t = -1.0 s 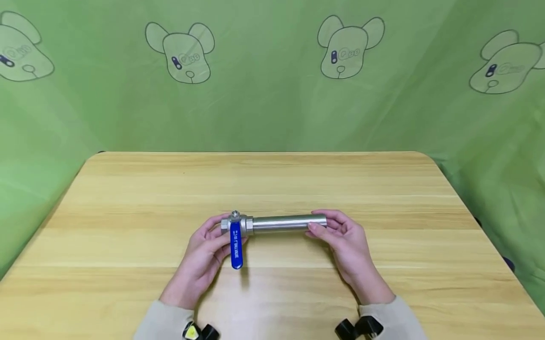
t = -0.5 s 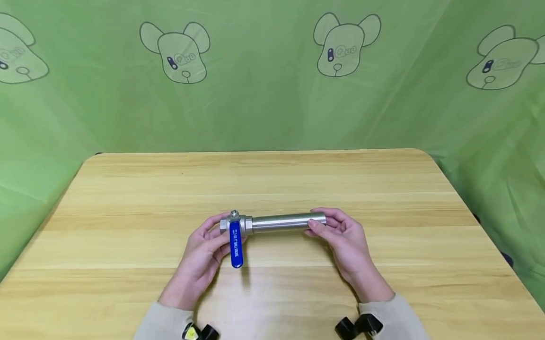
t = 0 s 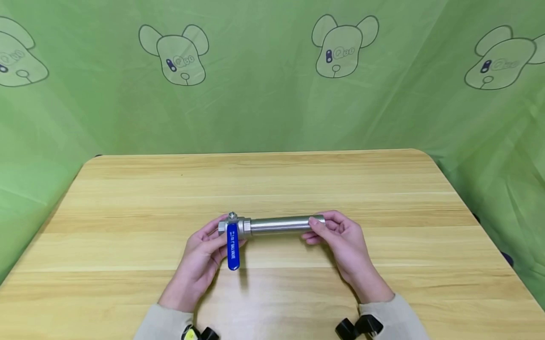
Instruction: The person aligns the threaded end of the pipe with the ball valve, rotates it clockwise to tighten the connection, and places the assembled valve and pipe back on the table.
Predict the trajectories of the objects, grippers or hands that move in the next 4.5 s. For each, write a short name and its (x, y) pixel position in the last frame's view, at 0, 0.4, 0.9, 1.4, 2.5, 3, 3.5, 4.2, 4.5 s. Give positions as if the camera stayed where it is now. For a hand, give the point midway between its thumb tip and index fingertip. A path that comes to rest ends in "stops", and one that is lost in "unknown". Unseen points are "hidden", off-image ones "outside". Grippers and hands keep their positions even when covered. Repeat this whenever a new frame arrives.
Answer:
right hand: (324, 218) (320, 218) (321, 222) (323, 221) (318, 229) (317, 227) (319, 224) stops

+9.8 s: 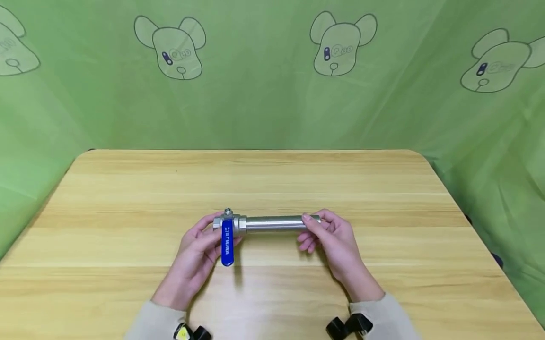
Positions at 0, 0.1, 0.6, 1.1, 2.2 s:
ball valve with blue handle: (228, 228) (229, 229) (228, 229) (226, 227) (240, 226)

